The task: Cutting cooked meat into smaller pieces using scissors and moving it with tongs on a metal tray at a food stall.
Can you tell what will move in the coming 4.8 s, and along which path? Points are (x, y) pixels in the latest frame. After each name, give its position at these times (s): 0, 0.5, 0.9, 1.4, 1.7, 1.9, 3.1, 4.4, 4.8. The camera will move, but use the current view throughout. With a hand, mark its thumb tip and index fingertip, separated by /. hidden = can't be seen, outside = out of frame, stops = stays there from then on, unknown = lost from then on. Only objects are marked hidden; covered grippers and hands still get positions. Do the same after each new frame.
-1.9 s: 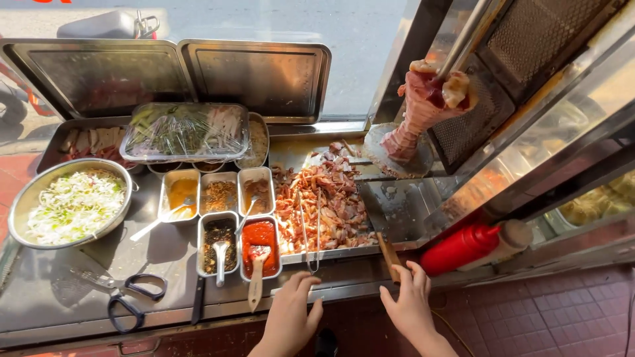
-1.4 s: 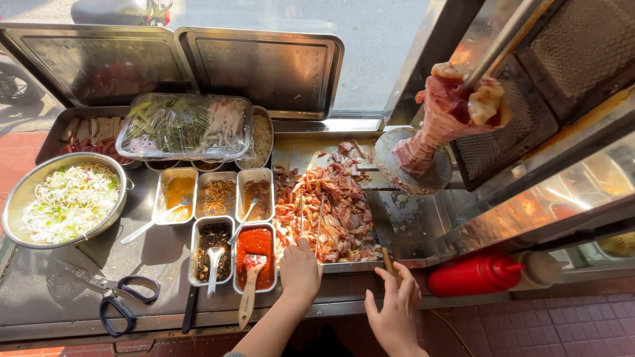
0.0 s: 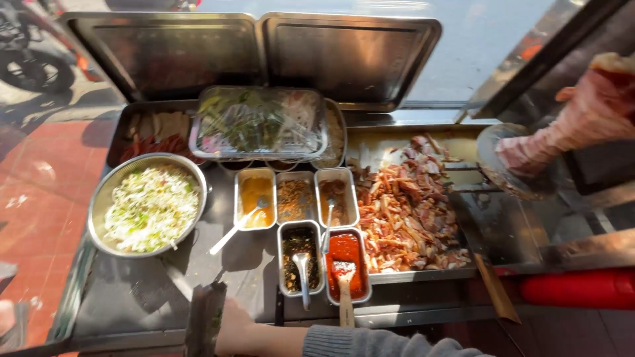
metal tongs: (292, 310) (345, 265) (379, 235) (386, 241) (384, 261) (377, 270) (384, 259) (416, 267) (408, 249)
scissors with dark blue handles: (185, 288) (413, 294) (459, 330) (434, 306) (422, 289) (422, 288) (443, 299) (476, 308) (477, 309)
right hand: (203, 324)/(212, 326) (428, 343)/(424, 330) (470, 347)/(453, 356) (453, 307)/(440, 330) (444, 282)/(433, 313) (440, 280)/(432, 312) (463, 298)/(452, 325) (497, 310)/(478, 331) (499, 313)/(480, 335)

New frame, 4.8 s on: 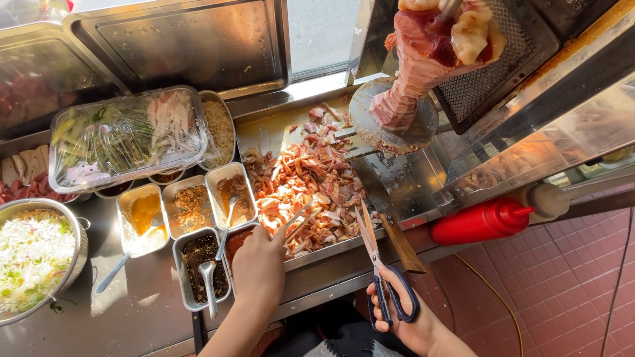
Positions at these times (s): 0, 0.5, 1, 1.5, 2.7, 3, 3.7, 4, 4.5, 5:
metal tongs: (288, 230) (291, 224) (269, 254) (259, 267) (260, 253) (271, 249) (266, 265) (267, 266) (261, 267) (255, 246)
scissors with dark blue handles: (377, 265) (379, 267) (347, 267) (339, 270) (369, 273) (366, 271) (342, 282) (342, 282) (349, 276) (356, 272)
left hand: (268, 257)/(280, 231) (278, 243)/(287, 226) (258, 269)/(268, 269) (246, 283)/(256, 277) (258, 270)/(247, 253) (267, 265)/(262, 253) (248, 284)/(253, 275) (247, 287)/(253, 278) (246, 286)/(248, 274) (256, 261)/(247, 249)
right hand: (381, 268)/(367, 293) (381, 267)/(367, 294) (356, 268)/(340, 298) (338, 270)/(340, 299) (372, 276)/(358, 301) (370, 276)/(356, 300) (342, 285)/(341, 313) (340, 285)/(340, 312) (349, 281)/(343, 303) (359, 277)/(349, 300)

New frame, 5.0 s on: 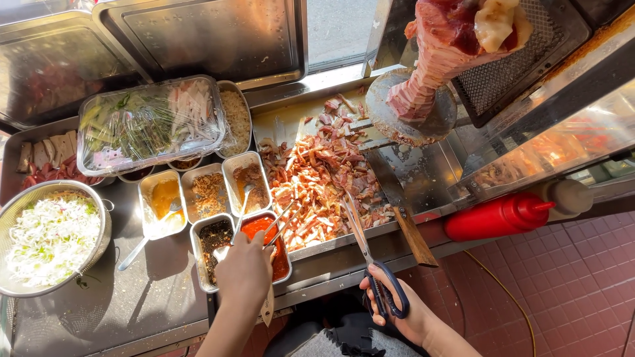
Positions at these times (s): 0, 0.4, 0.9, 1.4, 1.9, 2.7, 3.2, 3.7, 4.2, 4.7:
metal tongs: (270, 232) (304, 219) (291, 213) (261, 165) (263, 153) (267, 189) (284, 239) (283, 248) (286, 248) (290, 252)
scissors with dark blue handles: (369, 262) (368, 264) (370, 265) (377, 266) (377, 268) (371, 264) (346, 257) stops
left hand: (271, 247)/(262, 235) (301, 236)/(293, 219) (280, 231)/(282, 215) (249, 182)/(254, 178) (244, 167)/(252, 171) (256, 207)/(260, 212) (268, 261)/(274, 254) (268, 274)/(274, 262) (269, 275)/(273, 259) (274, 280)/(279, 266)
right hand: (371, 266)/(361, 289) (371, 269)/(361, 292) (371, 270)/(361, 293) (377, 269)/(367, 293) (378, 274)/(367, 295) (370, 268)/(362, 290) (349, 259)/(341, 286) (341, 263)/(339, 287) (349, 263)/(340, 287) (342, 263)/(338, 288)

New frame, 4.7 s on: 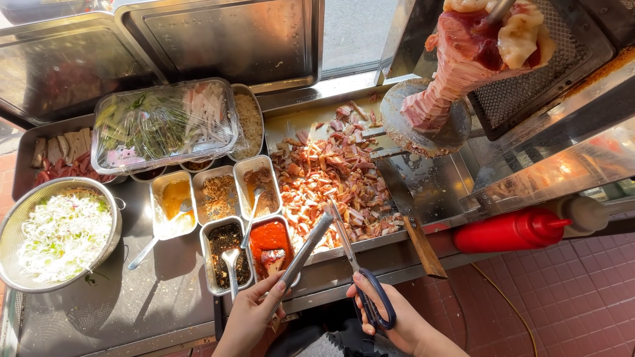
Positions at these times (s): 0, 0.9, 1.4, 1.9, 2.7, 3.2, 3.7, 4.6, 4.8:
metal tongs: (301, 258) (296, 256) (294, 255) (295, 258) (294, 260) (270, 196) (296, 173) (299, 162) (324, 176)
scissors with dark blue handles: (356, 269) (356, 272) (358, 271) (356, 271) (360, 274) (378, 268) (380, 271) (385, 274) (387, 273)
left hand: (285, 286)/(289, 272) (282, 282)/(289, 270) (278, 281)/(283, 266) (279, 285)/(285, 273) (279, 287)/(282, 273) (263, 214)/(259, 208) (275, 191)/(284, 194) (281, 182)/(288, 185) (298, 193)/(306, 196)
right hand: (354, 272)/(349, 297) (355, 276)/(347, 299) (357, 275)/(350, 297) (356, 276)/(348, 301) (357, 279)/(354, 301) (379, 269)/(368, 294) (381, 278)/(372, 300) (387, 281)/(378, 300) (389, 280)/(378, 298)

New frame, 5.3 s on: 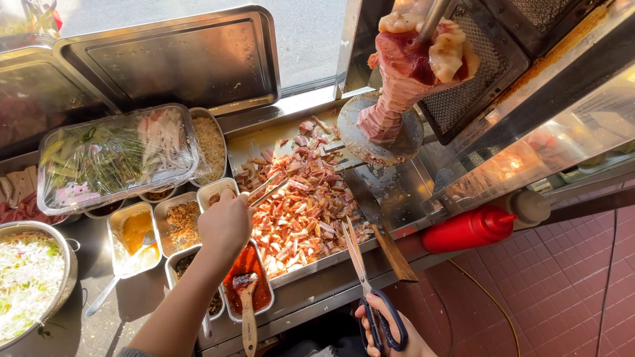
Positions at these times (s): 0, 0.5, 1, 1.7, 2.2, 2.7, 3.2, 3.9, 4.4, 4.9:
metal tongs: (262, 192) (273, 200) (277, 193) (307, 180) (277, 182) (289, 206) (282, 236) (293, 229) (288, 247) (274, 239)
left hand: (255, 207)/(246, 217) (265, 207)/(254, 223) (277, 203)/(268, 214) (284, 204)/(291, 207) (267, 204)/(267, 210) (276, 225)/(278, 229) (273, 256)/(269, 253) (294, 244)/(281, 248) (285, 265)/(274, 248) (269, 264)/(276, 270)

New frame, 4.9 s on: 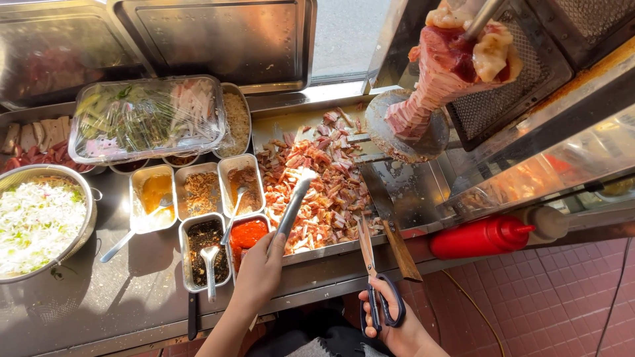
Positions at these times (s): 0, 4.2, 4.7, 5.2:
metal tongs: (291, 213) (332, 121) (339, 121) (291, 157)
left hand: (283, 235)/(287, 244) (319, 131)/(320, 132) (329, 136)/(329, 136) (280, 174)/(279, 190)

